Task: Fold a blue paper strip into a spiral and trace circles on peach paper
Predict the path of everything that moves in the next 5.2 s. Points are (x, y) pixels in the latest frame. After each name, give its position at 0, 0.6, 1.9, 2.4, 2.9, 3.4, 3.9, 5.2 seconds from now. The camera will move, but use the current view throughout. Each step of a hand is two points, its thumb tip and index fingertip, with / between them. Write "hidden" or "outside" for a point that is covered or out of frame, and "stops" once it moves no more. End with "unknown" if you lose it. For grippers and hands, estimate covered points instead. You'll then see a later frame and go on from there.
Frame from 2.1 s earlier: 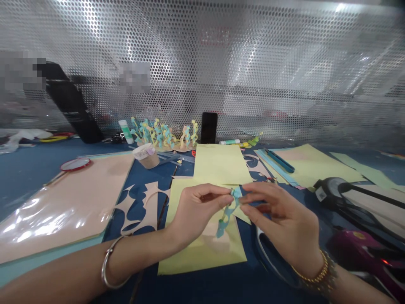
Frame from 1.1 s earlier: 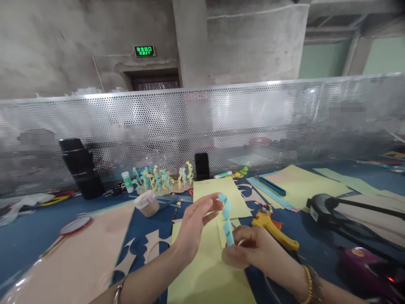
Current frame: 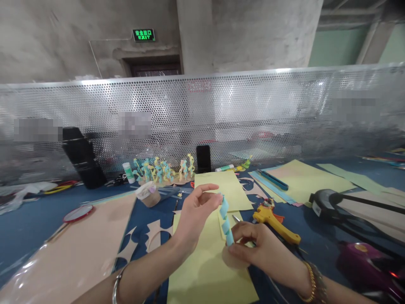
blue and yellow paper spiral on a round peach base: (227, 226) (227, 225) (242, 230) (234, 216) (233, 209) (233, 206) (231, 210) (214, 187)
left hand: (221, 193)/(218, 189) (223, 196)/(224, 199) (243, 234)/(243, 235) (239, 218)/(237, 221) (240, 213)/(235, 213) (240, 223)/(234, 219) (235, 213)/(234, 206) (217, 192)/(216, 198)
right hand: (230, 248)/(233, 253) (230, 247)/(234, 252) (241, 214)/(239, 216) (246, 206)/(246, 220) (238, 233)/(237, 236) (237, 230)/(236, 234) (239, 234)/(238, 239) (214, 206)/(214, 210)

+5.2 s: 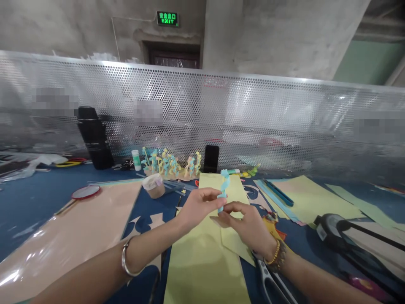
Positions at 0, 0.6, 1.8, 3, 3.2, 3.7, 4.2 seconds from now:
blue and yellow paper spiral on a round peach base: (224, 193) (215, 204) (221, 194) (221, 195) stops
left hand: (228, 200)/(225, 204) (217, 190)/(217, 192) (221, 208)/(221, 206) (221, 202)/(220, 201) (221, 202)/(219, 203) (222, 201)/(220, 200) (218, 194)/(218, 189)
right hand: (221, 212)/(220, 216) (214, 218)/(215, 222) (220, 211)/(220, 213) (222, 213)/(220, 215) (217, 215)/(219, 215) (220, 211)/(220, 216) (219, 212)/(219, 216)

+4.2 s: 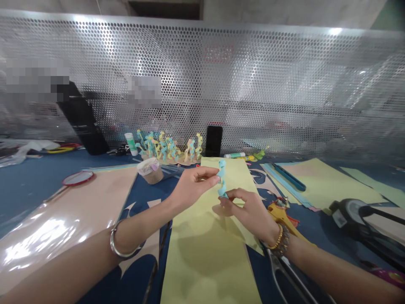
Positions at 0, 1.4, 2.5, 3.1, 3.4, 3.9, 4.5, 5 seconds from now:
blue and yellow paper spiral on a round peach base: (223, 183) (219, 187) (223, 184) (217, 192) (220, 195) (223, 194) (221, 191) (218, 187)
left hand: (221, 179)/(221, 174) (215, 169)/(217, 169) (209, 165)/(207, 175) (217, 169)/(217, 174) (221, 175)/(222, 174) (227, 189)/(221, 193) (224, 182)/(219, 187) (220, 178)/(218, 180)
right hand: (222, 199)/(222, 204) (221, 204)/(222, 208) (223, 200)/(222, 204) (219, 207)/(219, 209) (219, 202)/(218, 200) (221, 197)/(220, 203) (220, 201)/(219, 205) (218, 206)/(217, 204)

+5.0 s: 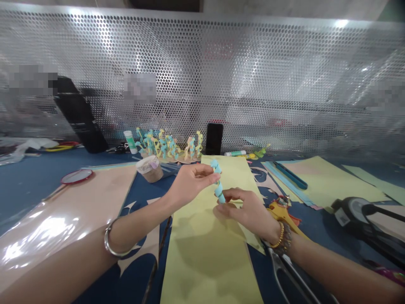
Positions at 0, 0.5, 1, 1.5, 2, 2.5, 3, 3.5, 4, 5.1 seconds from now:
blue and yellow paper spiral on a round peach base: (218, 186) (224, 177) (225, 185) (214, 202) (226, 197) (221, 194) (222, 199) (222, 198) (223, 198) (211, 197)
left hand: (221, 176)/(219, 179) (228, 192)/(226, 185) (216, 169)/(219, 165) (202, 198)/(206, 191) (223, 206)/(221, 205) (222, 207)/(219, 201) (222, 202)/(222, 206) (221, 201)/(221, 207) (222, 202)/(221, 208) (221, 211)/(221, 209)
right hand: (219, 205)/(217, 202) (220, 198)/(220, 201) (216, 203)/(218, 208) (218, 219)/(216, 223) (224, 213)/(218, 215) (222, 212)/(219, 216) (223, 195)/(223, 186) (224, 191)/(224, 187) (223, 188)/(221, 183) (228, 212)/(224, 203)

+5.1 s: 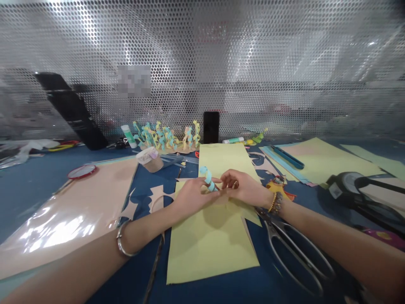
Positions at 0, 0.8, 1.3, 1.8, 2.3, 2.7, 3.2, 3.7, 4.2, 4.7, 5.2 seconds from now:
blue and yellow paper spiral on a round peach base: (209, 181) (223, 174) (227, 172) (227, 172) (227, 171) (224, 171) (223, 172) (224, 171) (215, 169) (215, 173) (212, 175)
left hand: (219, 192)/(219, 191) (223, 191)/(217, 169) (216, 185)/(218, 179) (218, 185)/(217, 178) (221, 188)/(219, 178) (223, 191)/(223, 192) (224, 191)/(223, 192) (225, 192)/(223, 191) (219, 184)/(220, 189) (213, 178)/(213, 176) (214, 179)/(213, 183)
right hand: (226, 192)/(221, 185) (221, 179)/(221, 180) (224, 176)/(224, 177) (224, 177)/(225, 181) (224, 176)/(225, 179) (223, 178)/(224, 177) (222, 177)/(222, 175) (223, 176)/(222, 181) (219, 185)/(218, 179) (218, 194)/(218, 196) (218, 195)/(215, 192)

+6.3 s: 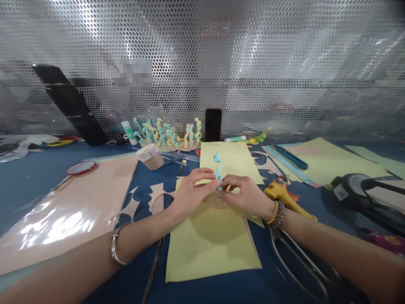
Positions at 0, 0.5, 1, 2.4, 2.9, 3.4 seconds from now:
blue and yellow paper spiral on a round peach base: (218, 175) (223, 177) (218, 177) (178, 123) (167, 134) (168, 134)
left hand: (219, 182)/(218, 182) (205, 176)/(208, 168) (206, 177)/(208, 169) (207, 183)/(208, 180) (203, 178)/(203, 178) (204, 180)/(203, 178)
right hand: (219, 193)/(218, 193) (219, 192)/(219, 192) (217, 194)/(217, 192) (174, 136)/(176, 135) (165, 143)/(167, 141) (167, 144)/(169, 142)

